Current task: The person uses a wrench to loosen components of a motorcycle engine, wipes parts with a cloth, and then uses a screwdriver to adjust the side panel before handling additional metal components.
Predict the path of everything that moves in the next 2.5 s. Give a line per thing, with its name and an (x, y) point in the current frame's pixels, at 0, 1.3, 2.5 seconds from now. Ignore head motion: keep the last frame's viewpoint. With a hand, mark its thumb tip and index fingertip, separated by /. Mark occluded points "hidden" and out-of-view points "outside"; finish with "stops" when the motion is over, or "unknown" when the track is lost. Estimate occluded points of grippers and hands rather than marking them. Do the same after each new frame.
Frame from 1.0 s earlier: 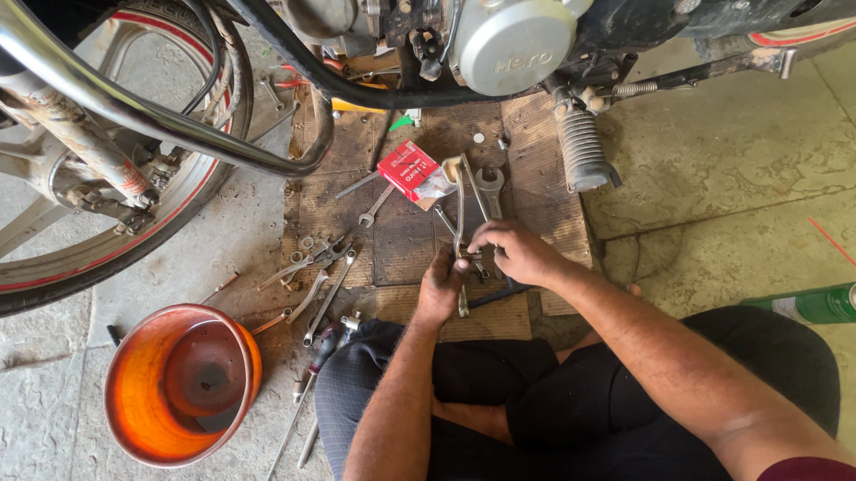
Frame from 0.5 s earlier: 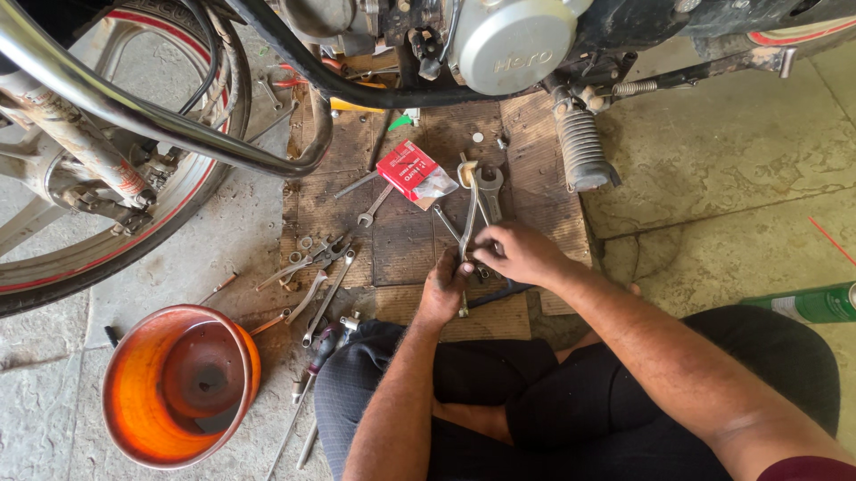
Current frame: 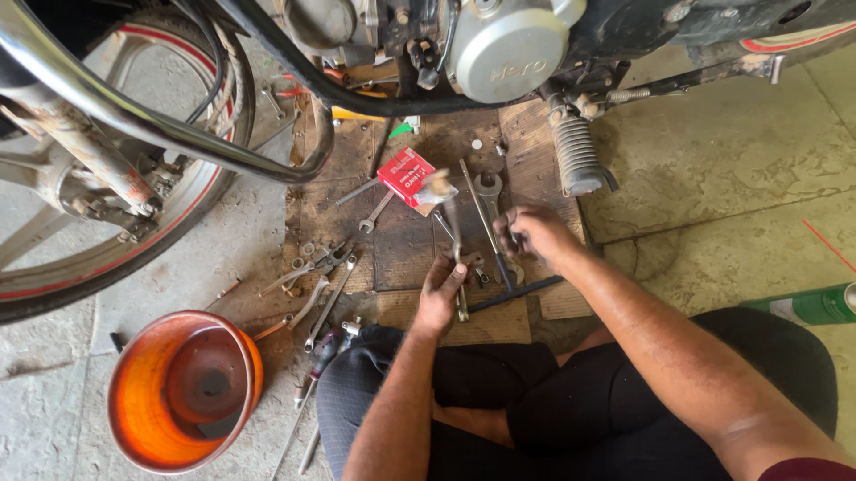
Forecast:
metal gear shift lever: (455, 232) (518, 204) (547, 110)
left hand: (468, 268)/(469, 255) (447, 227)/(469, 209) (539, 121)/(518, 99)
right hand: (510, 226)/(500, 228) (569, 173)/(571, 160) (602, 98)/(609, 92)

